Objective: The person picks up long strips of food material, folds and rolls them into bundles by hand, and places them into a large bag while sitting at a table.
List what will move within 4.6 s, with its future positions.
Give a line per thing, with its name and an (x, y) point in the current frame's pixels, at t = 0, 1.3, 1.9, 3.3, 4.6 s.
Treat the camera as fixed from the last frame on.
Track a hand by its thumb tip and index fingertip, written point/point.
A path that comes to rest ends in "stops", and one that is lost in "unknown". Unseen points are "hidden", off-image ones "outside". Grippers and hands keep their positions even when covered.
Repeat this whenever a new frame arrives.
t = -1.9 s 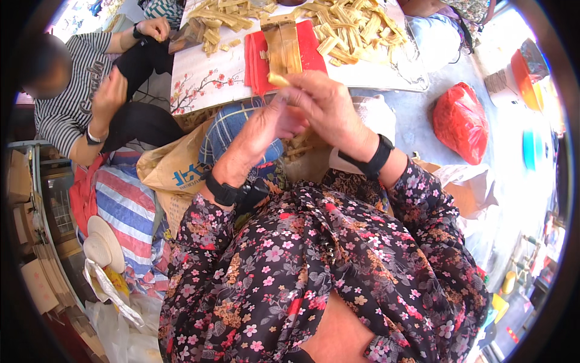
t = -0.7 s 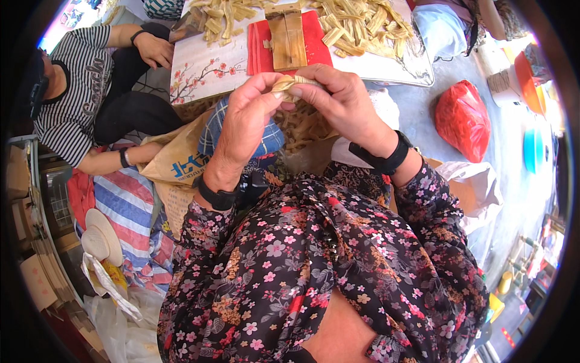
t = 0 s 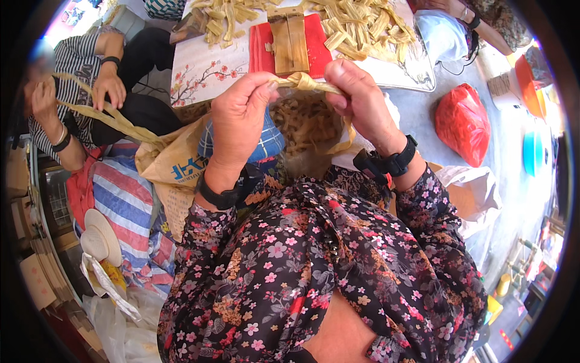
long yellow tofu skin strip: (304, 83) (295, 52) (271, 113) (307, 101) (289, 44)
left hand: (273, 87)/(273, 76) (274, 52)/(273, 49) (275, 95)/(291, 97) (281, 99)/(281, 94) (273, 46)/(277, 45)
right hand: (335, 66)/(329, 80) (302, 47)/(309, 53) (278, 121)/(274, 121) (328, 67)/(320, 85) (302, 44)/(310, 53)

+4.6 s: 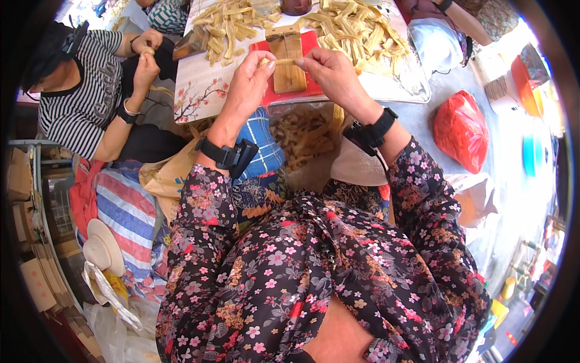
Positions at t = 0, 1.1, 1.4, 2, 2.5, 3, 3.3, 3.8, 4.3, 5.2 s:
long yellow tofu skin strip: (286, 62) (288, 112) (275, 113) (290, 100) (288, 101) (279, 116) (283, 77) (292, 67) (271, 115) (275, 107)
left hand: (271, 64)/(275, 63) (279, 118)/(287, 108) (268, 114)/(276, 102) (284, 110)/(285, 101) (274, 112)/(269, 91) (266, 106)/(273, 92) (272, 83)/(277, 77) (274, 68)/(272, 65) (281, 118)/(302, 128) (271, 107)/(277, 96)
right hand: (299, 62)/(307, 70) (287, 100)/(290, 106) (286, 114)/(287, 124) (298, 102)/(296, 106) (307, 93)/(309, 99) (282, 126)/(290, 131) (300, 80)/(304, 85) (301, 62)/(307, 68) (281, 124)/(281, 110) (283, 118)/(289, 118)

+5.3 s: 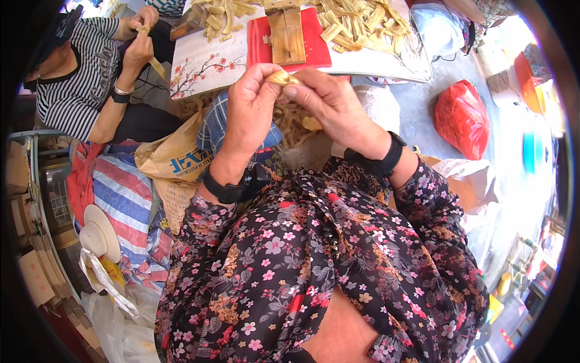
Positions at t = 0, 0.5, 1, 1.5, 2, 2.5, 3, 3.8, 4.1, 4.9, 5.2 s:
long yellow tofu skin strip: (282, 79) (293, 66) (300, 68) (280, 82) (287, 41) (302, 44) (280, 101) (285, 86) (291, 88) (323, 123) (280, 87)
left hand: (277, 79)/(282, 72) (287, 82)/(286, 69) (278, 77)/(276, 62) (266, 75)/(275, 65) (273, 45)/(274, 43) (272, 67)/(269, 64) (280, 88)/(298, 90) (285, 88)/(289, 83) (283, 76)/(287, 73) (288, 98)/(299, 76) (268, 78)/(271, 70)
right hand: (289, 91)/(291, 87) (301, 76)/(299, 78) (323, 56)/(322, 66) (288, 88)/(294, 100) (301, 39)/(308, 51) (307, 49)/(316, 53) (285, 111)/(281, 105) (295, 94)/(300, 92) (304, 91)/(291, 101) (299, 89)/(305, 98) (287, 96)/(295, 106)

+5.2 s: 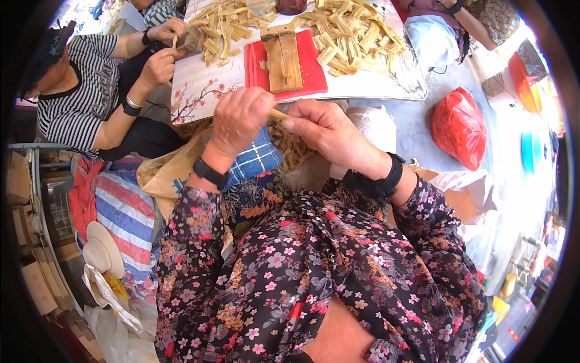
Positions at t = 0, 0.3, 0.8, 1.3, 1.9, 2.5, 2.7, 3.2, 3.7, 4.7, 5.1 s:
long yellow tofu skin strip: (279, 114) (285, 72) (296, 67) (267, 124) (279, 119) (285, 117) (288, 104) (299, 101) (285, 113) (294, 71) (293, 101)
left hand: (267, 105)/(270, 97) (274, 80)/(277, 72) (266, 71)/(263, 66) (276, 111)/(289, 107) (274, 121)/(278, 101) (276, 106)/(285, 96) (276, 109)/(281, 100) (270, 108)/(268, 98) (273, 111)/(280, 98) (270, 70)/(267, 69) (315, 141)/(312, 130)
right hand: (286, 124)/(293, 132) (302, 74)/(306, 83) (301, 64)/(308, 70) (275, 131)/(272, 120) (288, 99)/(284, 115) (299, 122)/(289, 123) (299, 111)/(292, 115) (330, 76)/(321, 92) (288, 118)/(296, 134) (300, 63)/(305, 70) (292, 81)/(287, 93)

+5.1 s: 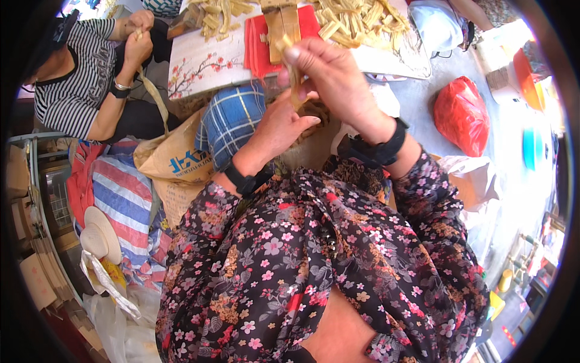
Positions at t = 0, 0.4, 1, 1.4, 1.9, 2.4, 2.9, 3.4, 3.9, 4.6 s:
long yellow tofu skin strip: (293, 74) (318, 57) (278, 96) (291, 108) (276, 94) (280, 105) (279, 93) (294, 87) (289, 109) (286, 46)
left hand: (316, 117)/(313, 106) (300, 92)/(298, 92) (277, 90)/(295, 94) (297, 114)/(306, 118) (261, 89)/(275, 70) (275, 107)/(279, 88) (271, 96)/(272, 89) (257, 91)/(256, 81) (279, 115)/(284, 93) (273, 49)/(276, 47)

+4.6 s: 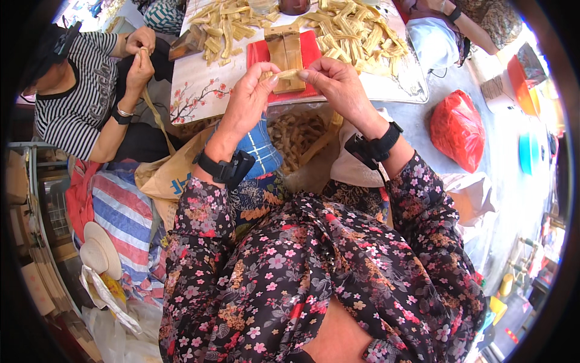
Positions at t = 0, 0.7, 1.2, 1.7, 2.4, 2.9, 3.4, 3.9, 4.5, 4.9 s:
long yellow tofu skin strip: (288, 74) (300, 80) (282, 119) (277, 123) (293, 111) (295, 122) (278, 98) (283, 60) (287, 89) (286, 121)
left hand: (276, 78)/(278, 75) (271, 97)/(268, 89) (284, 128)/(295, 125) (272, 115)/(274, 108) (282, 116)/(283, 115) (286, 130)/(290, 106) (269, 96)/(271, 90) (270, 65)/(271, 65) (289, 118)/(295, 119) (287, 124)/(299, 122)
right hand: (304, 72)/(308, 82) (308, 82)/(312, 80) (284, 120)/(277, 125) (282, 121)/(287, 125) (310, 101)/(297, 115) (298, 114)/(299, 122) (290, 104)/(296, 109) (297, 59)/(303, 68) (299, 102)/(298, 93) (287, 115)/(285, 123)

